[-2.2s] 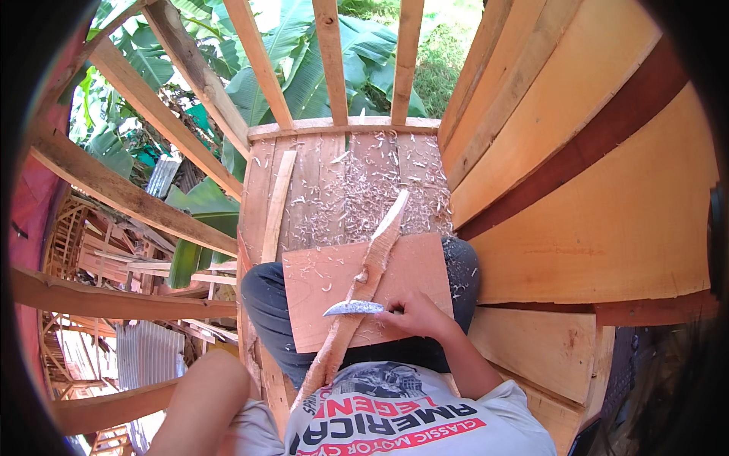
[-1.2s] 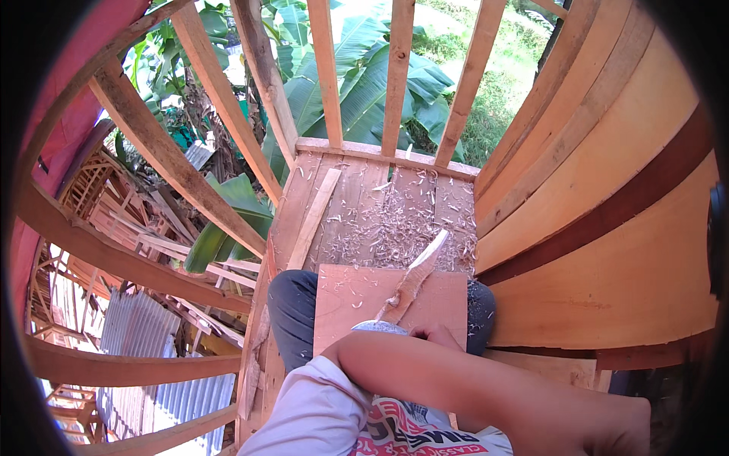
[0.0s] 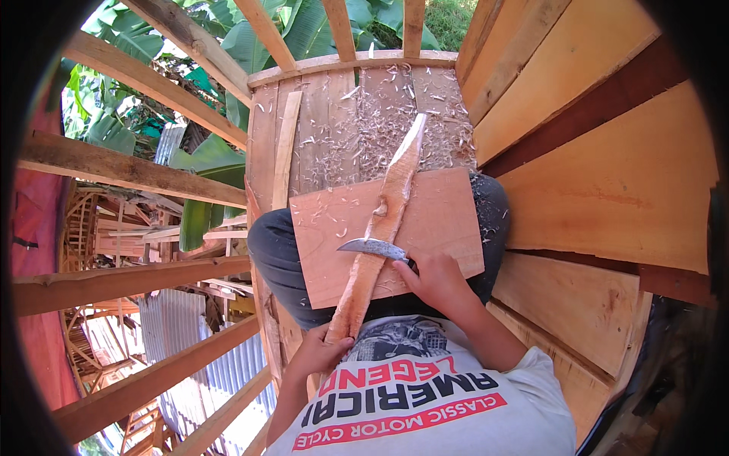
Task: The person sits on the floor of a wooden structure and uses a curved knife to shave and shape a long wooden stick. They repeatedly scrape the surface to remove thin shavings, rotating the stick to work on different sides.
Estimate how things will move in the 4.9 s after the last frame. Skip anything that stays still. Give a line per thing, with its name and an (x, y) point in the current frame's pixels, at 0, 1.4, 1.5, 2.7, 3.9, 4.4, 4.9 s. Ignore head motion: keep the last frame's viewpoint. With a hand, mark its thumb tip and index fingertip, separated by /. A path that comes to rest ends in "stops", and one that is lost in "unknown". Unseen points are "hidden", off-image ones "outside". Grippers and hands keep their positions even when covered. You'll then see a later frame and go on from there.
curved knife: (382, 249) (375, 272) (378, 268) (386, 255) (379, 271) (394, 258) (377, 280)
long carved wooden stick with a knot: (379, 230) (388, 237) (387, 236) (390, 235) (394, 245) stops
left hand: (352, 340)/(348, 329) (344, 332)/(356, 335) (343, 332)/(355, 335) (344, 328)/(357, 335) (347, 334)/(358, 337) stops
right hand: (400, 265)/(410, 264) (404, 294)/(398, 295) (403, 295)/(397, 296) (404, 289)/(406, 276) (399, 301)/(395, 305) (413, 292)/(413, 287) (404, 309)/(401, 310)

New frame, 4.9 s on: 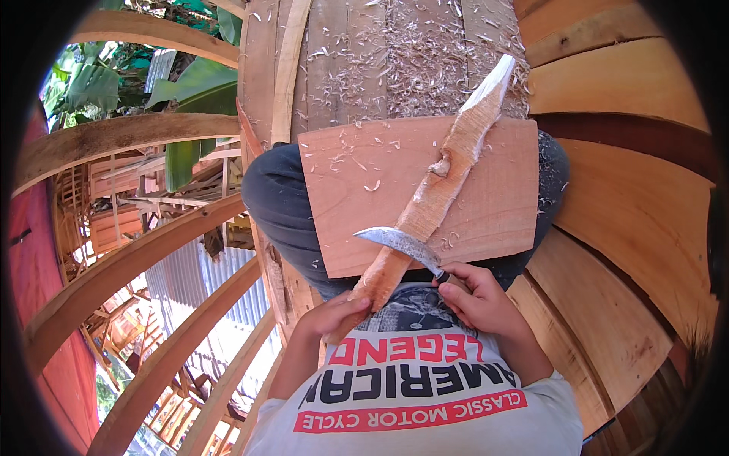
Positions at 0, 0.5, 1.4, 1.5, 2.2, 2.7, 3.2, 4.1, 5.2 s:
curved knife: (409, 245) (427, 220) (434, 210) (435, 211) (443, 206) (423, 233) (455, 216) (550, 168) (473, 224)
long carved wooden stick with a knot: (432, 197) (438, 198) (447, 193) (447, 194) (452, 194) (447, 199) (452, 200) (451, 210) (461, 205)
left hand: (367, 296)/(379, 299) (368, 298)/(381, 305) (367, 296)/(380, 306) (367, 296)/(380, 307) (372, 306)/(377, 306) (375, 303)/(379, 301) (378, 309)/(378, 311) (368, 310)/(375, 315) (382, 316)/(376, 306)
right hand: (440, 288)/(434, 285) (448, 269)/(440, 268) (452, 260)/(453, 248) (456, 257)/(462, 243) (457, 263)/(455, 258) (452, 276)/(450, 265) (480, 261)/(486, 248) (541, 200)/(550, 215) (480, 240)/(506, 247)

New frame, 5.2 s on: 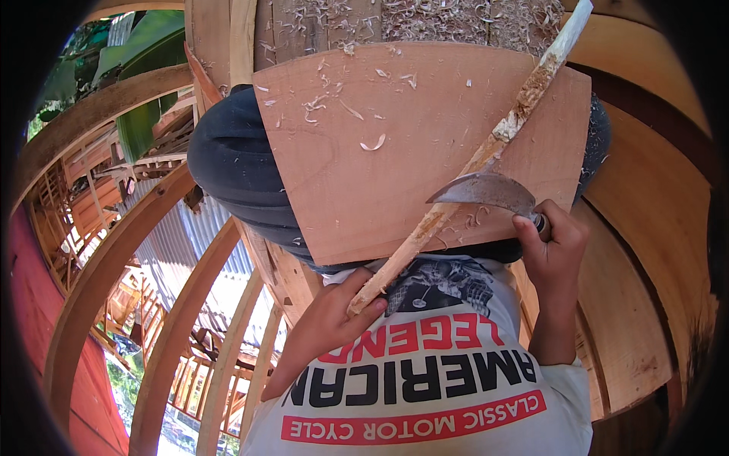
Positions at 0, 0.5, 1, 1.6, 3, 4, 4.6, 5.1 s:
curved knife: (499, 192) (482, 212) (508, 180) (499, 175) (469, 168) (468, 134) (527, 111) (624, 134)
long carved wooden stick with a knot: (482, 162) (479, 163) (483, 155) (465, 151) (427, 99) (434, 122) (449, 116) (469, 132)
left hand: (385, 302)/(375, 283) (389, 306)/(371, 295) (391, 304)/(373, 292) (388, 298)/(372, 289) (358, 255)/(361, 259) (371, 247)/(369, 252) (379, 249)/(378, 258) (392, 264)/(385, 264)
right hand: (508, 216)/(534, 225) (492, 226)/(530, 229) (514, 201)/(550, 211) (510, 194)/(546, 210) (486, 220)/(474, 211) (485, 196)/(469, 177) (520, 174)/(506, 156) (605, 184)/(589, 185)

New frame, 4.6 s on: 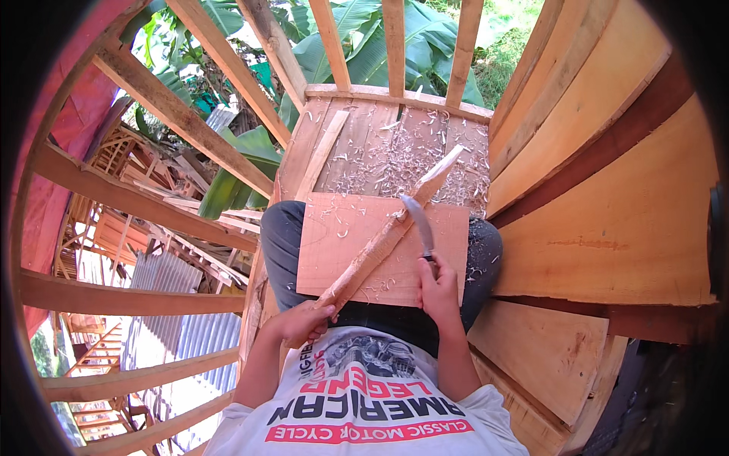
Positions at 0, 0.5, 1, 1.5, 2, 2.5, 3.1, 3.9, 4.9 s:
curved knife: (421, 226) (479, 218) (389, 279) (414, 258) (388, 271) (386, 277) (388, 270) (394, 269) (386, 264)
long carved wooden stick with a knot: (387, 237) (396, 244) (393, 259) (408, 262) (405, 255) (404, 256) (402, 253) (404, 254) (395, 252)
left hand: (335, 308)/(333, 323) (340, 316)/(337, 327) (334, 339)/(316, 337) (336, 341)/(331, 330) (338, 334)/(332, 326) (339, 334)/(329, 327) (339, 332)/(330, 324) (338, 332)/(327, 328) (336, 327)/(334, 327)
right hand: (420, 260)/(416, 256) (476, 252)/(470, 260) (398, 288)/(412, 296) (408, 265)/(436, 270) (387, 274)/(416, 274) (383, 281)/(414, 284) (387, 274)/(418, 278) (392, 273)/(427, 272) (382, 268)/(418, 267)

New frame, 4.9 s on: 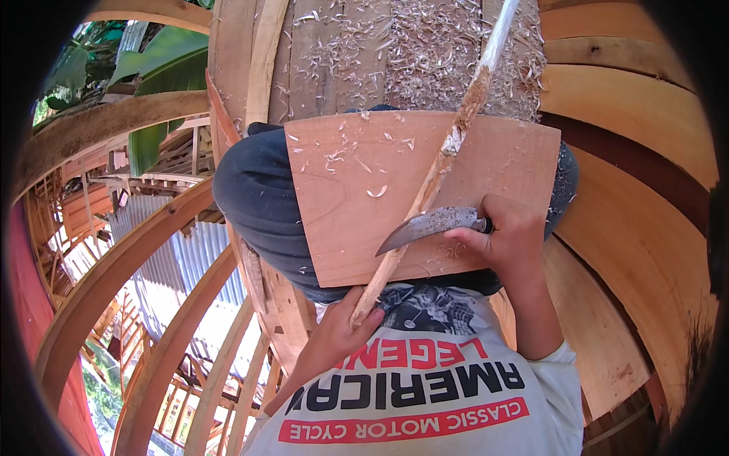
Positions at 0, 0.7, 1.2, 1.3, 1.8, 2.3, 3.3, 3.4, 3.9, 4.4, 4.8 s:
curved knife: (442, 220) (442, 216) (436, 226) (431, 227) (474, 175) (435, 226) (431, 239) (434, 235) (451, 202) (433, 230) (467, 175)
long carved wooden stick with a knot: (437, 172) (441, 170) (402, 164) (401, 162) (406, 162) (415, 172) (410, 172) (413, 173) (419, 168) (412, 174) (412, 170)
left hand: (382, 311)/(373, 296) (380, 315)/(365, 299) (371, 319)/(333, 293) (373, 319)/(333, 291) (374, 317)/(337, 293) (377, 321)/(340, 281) (380, 325)/(338, 293) (382, 325)/(340, 290) (380, 323)/(340, 287) (380, 324)/(337, 279) (381, 321)/(340, 288)
right hand: (442, 235)/(488, 223) (445, 235)/(481, 231) (447, 246)/(480, 243) (445, 248)/(478, 243) (480, 194)/(516, 200) (440, 241)/(483, 234) (442, 256)/(480, 251) (442, 254)/(482, 249) (458, 219)/(501, 219) (439, 245)/(484, 236) (474, 194)/(518, 197)

